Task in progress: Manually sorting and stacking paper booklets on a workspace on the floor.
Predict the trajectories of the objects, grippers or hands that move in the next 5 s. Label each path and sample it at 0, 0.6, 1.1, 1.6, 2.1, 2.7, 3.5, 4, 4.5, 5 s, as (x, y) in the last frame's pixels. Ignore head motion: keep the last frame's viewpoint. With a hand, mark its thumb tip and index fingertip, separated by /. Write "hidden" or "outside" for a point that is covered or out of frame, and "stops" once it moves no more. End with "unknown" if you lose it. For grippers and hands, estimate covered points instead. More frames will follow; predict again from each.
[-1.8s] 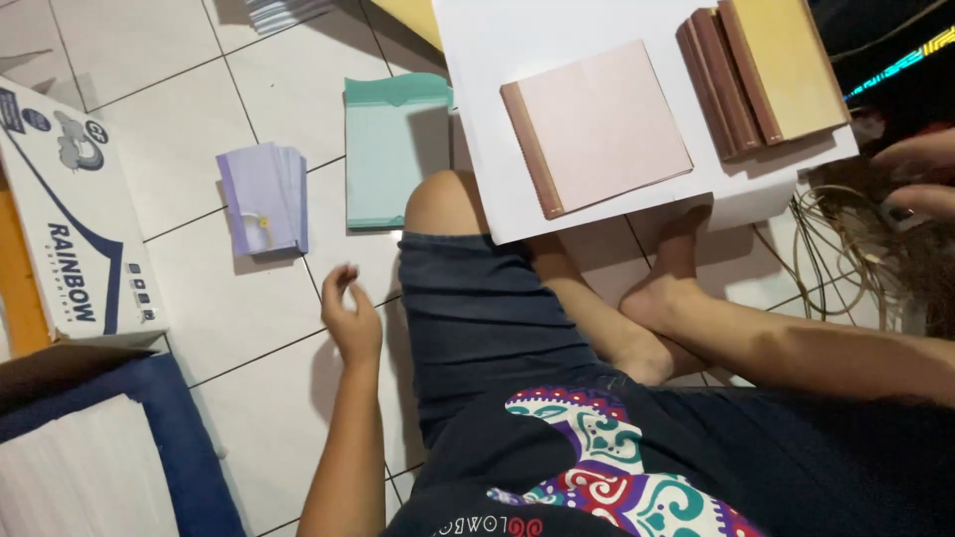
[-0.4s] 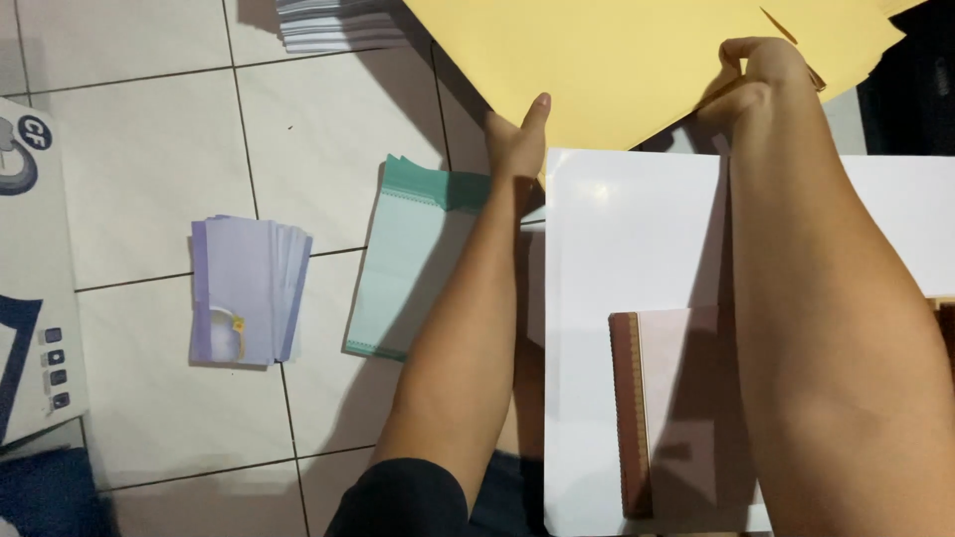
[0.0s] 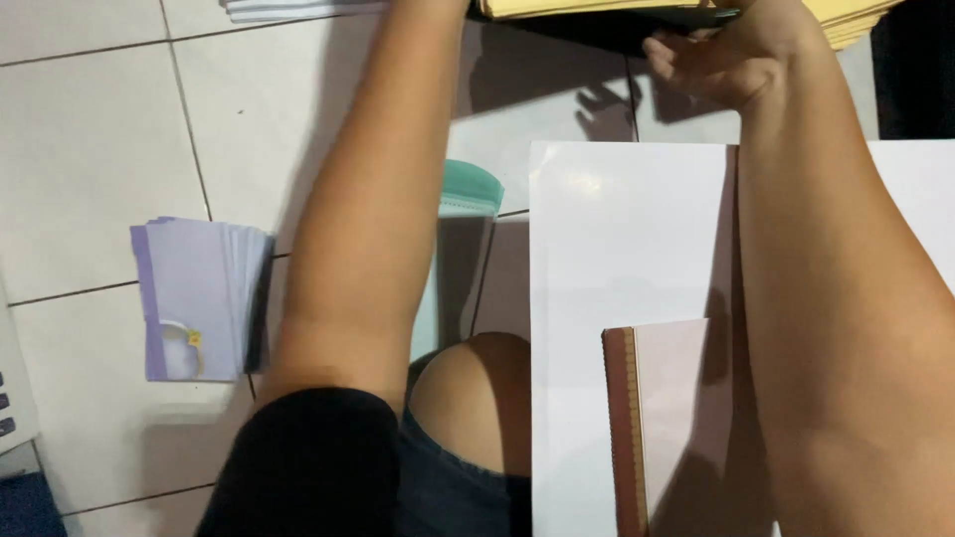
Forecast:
white lap table: (776, 358) (776, 358) (776, 358) (795, 343) (793, 383) (810, 431) stops
stack of large yellow envelopes: (627, 6) (707, 78) hidden hidden hidden hidden hidden hidden hidden hidden
right hand: outside (893, 59)/(841, 47) outside outside outside outside (634, 453)/(652, 438) outside/(638, 497) (654, 504)/(668, 430) (642, 533)/(658, 519)

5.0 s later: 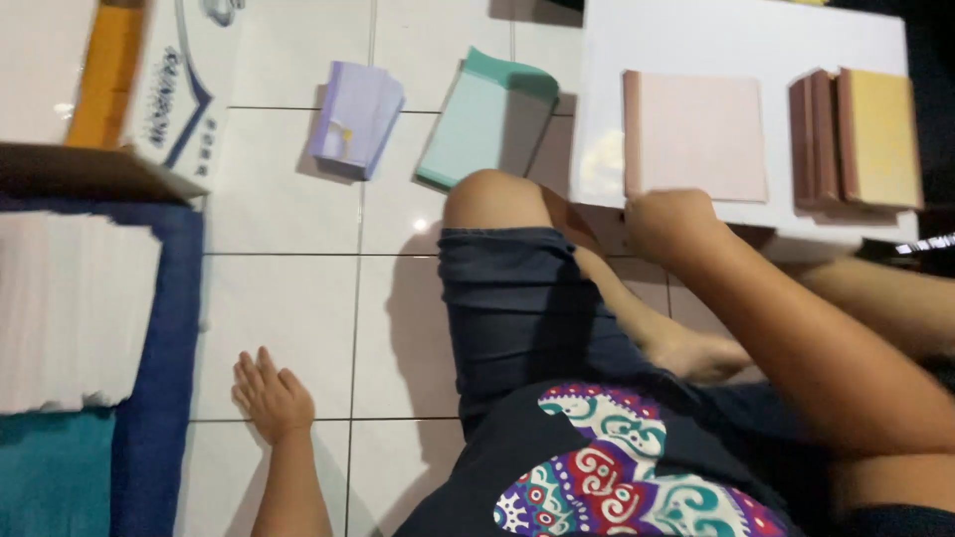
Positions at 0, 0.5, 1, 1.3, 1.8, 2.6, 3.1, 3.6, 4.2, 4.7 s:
white lap table: (742, 113) (742, 113) (715, 50) (705, 54) (707, 66) (700, 80) (703, 75) (705, 71) (685, 110) (675, 137)
left hand: (284, 373)/(260, 350) (339, 298)/(332, 282) (578, 70)/(531, 47) (565, 71)/(515, 39) (553, 80)/(509, 46) (551, 81)/(509, 54) (551, 75)/(515, 47) (550, 64)/(515, 43) (516, 137)/(480, 115) (509, 177)/(472, 154)
right hand: (645, 223)/(657, 222) outside (894, 76)/(881, 114) (894, 68)/(880, 108) (842, 90)/(842, 124) (831, 94)/(831, 126) (829, 99)/(827, 126) (825, 105)/(825, 136) (820, 117)/(823, 135) (817, 140)/(811, 159)

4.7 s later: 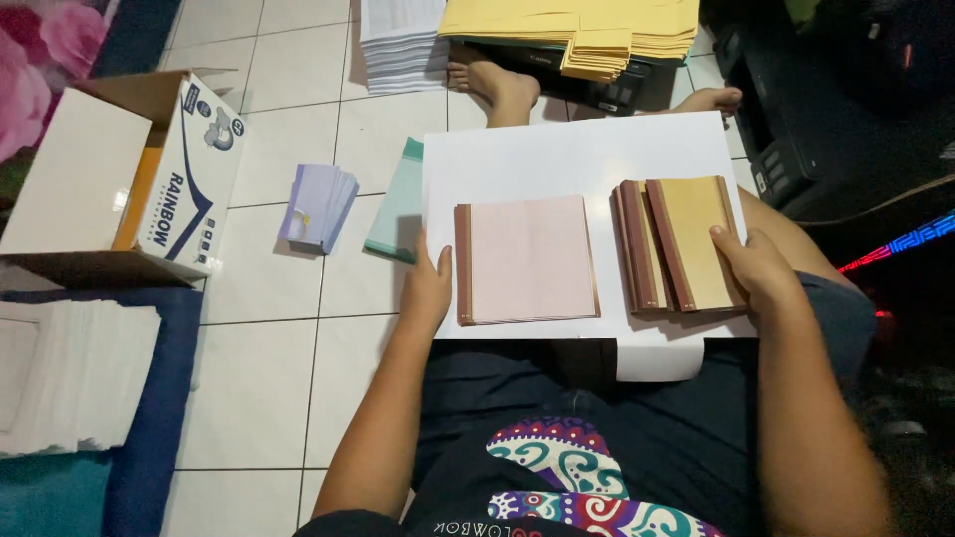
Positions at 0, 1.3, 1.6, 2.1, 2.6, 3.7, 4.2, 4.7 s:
white lap table: (585, 224) (567, 216) (565, 218) (573, 218) (580, 226) (572, 237) stops
stack of folded yellow cards: (679, 245) (679, 245) (679, 245) (679, 245) (663, 249) (655, 262) (660, 257) (688, 251)
left hand: (446, 252)/(422, 232) (428, 248)/(403, 226) (426, 249)/(401, 230) (431, 249)/(409, 232) (460, 275)/(429, 240) (651, 276)/(614, 237) (642, 283)/(616, 236) (674, 279)/(588, 213)
right hand: (722, 229)/(729, 244) (701, 236)/(724, 228) (712, 230)/(717, 222) (703, 247)/(711, 230) (683, 262)/(717, 235) (683, 258)/(700, 262) (678, 230)/(697, 231) (695, 273)/(723, 239)

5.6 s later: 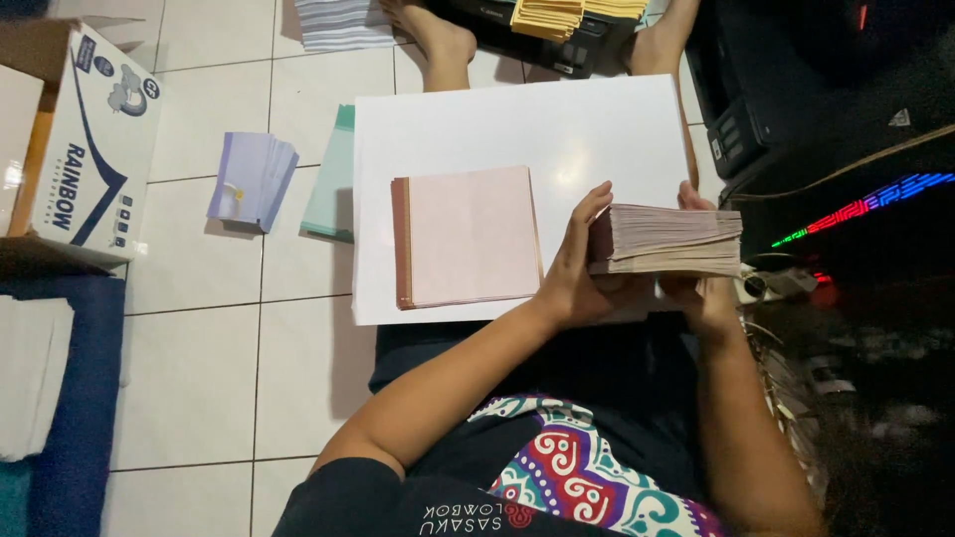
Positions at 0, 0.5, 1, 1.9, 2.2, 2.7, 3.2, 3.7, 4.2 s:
stack of folded yellow cards: (667, 243) (668, 228) (668, 216) (638, 225) (639, 224) (587, 221) stops
yellow card with pink inside: hidden hidden hidden (648, 222) (650, 221) (652, 222) (647, 222) (667, 237) (714, 223)
left hand: (642, 284)/(611, 192) (643, 273)/(616, 197) (612, 266)/(609, 217) (622, 244)/(599, 218) (617, 247)/(601, 214) (621, 253)/(614, 231) (619, 251)/(612, 238) (623, 263)/(613, 241) (595, 250)/(588, 231)
right hand: (660, 295)/(691, 200) (647, 276)/(695, 204) (654, 284)/(662, 233) (645, 238)/(682, 209) (627, 246)/(667, 219) (627, 259)/(660, 225) (615, 273)/(702, 199) (683, 269)/(725, 217) (783, 271)/(792, 240)

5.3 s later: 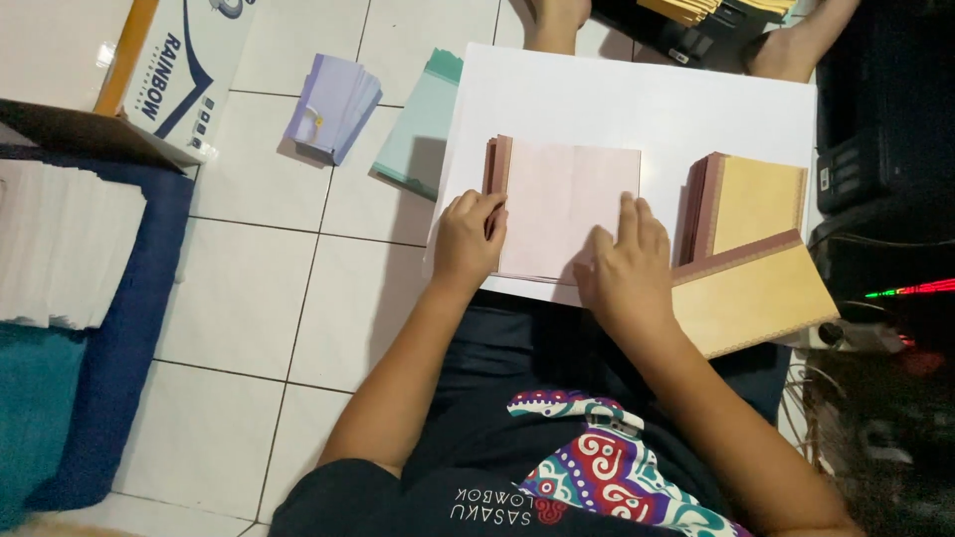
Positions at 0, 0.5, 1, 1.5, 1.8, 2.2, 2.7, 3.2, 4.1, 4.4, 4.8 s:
yellow card with pink inside: (749, 295) (749, 295) (749, 295) (773, 284) (777, 289) (597, 204) (629, 205) (586, 205) (595, 218) (597, 216) (568, 210)
left hand: (501, 212)/(505, 201) (567, 210)/(585, 188) (574, 190)/(582, 154) (571, 192)/(569, 160) (563, 198)/(567, 187) (555, 185)/(554, 187) (598, 200)/(581, 225) (493, 194)/(488, 201) (597, 268)/(598, 217) (577, 244)/(587, 203) (563, 236)/(568, 196)
right hand: (584, 268)/(601, 234) (569, 274)/(568, 235) (591, 267)/(580, 229) (630, 326)/(691, 252) (712, 331)/(727, 268) (589, 253)/(567, 215) (625, 240)/(617, 188) (609, 240)/(640, 189) (607, 260)/(628, 222) (586, 216)/(590, 176) (572, 233)/(572, 193)

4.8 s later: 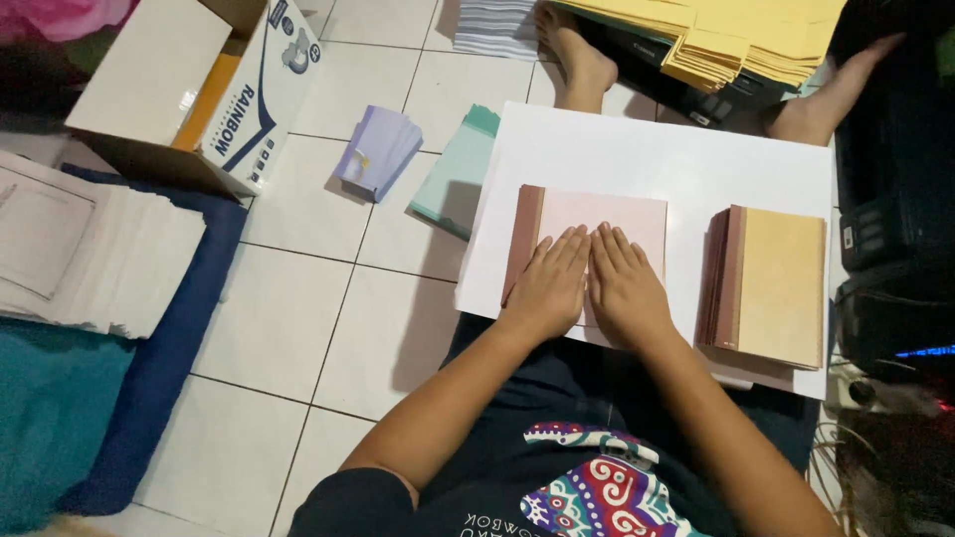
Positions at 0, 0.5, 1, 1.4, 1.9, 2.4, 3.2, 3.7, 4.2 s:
stack of open pink cards: (586, 257) (578, 251) (559, 243) (638, 262) (639, 259) (619, 238) (601, 245) (600, 238) (627, 250)
yellow card with pink inside: (586, 255) (578, 250) (556, 241) (635, 262) (634, 261) (616, 238) (599, 245) (599, 237) (627, 248)
left hand: (583, 276)/(589, 238) (516, 228)/(487, 208) (502, 222)/(493, 211) (546, 239)/(531, 200) (574, 252)/(548, 214) (561, 223)/(552, 215) (602, 255)/(606, 218) (602, 250)/(599, 217) (706, 496)/(654, 452)
right hand: (592, 274)/(594, 235) (611, 275)/(657, 230) (603, 276)/(629, 241) (689, 278)/(705, 252) (675, 295)/(707, 240) (655, 279)/(670, 257) (604, 273)/(619, 235) (744, 312)/(792, 280) (757, 323)/(785, 328)

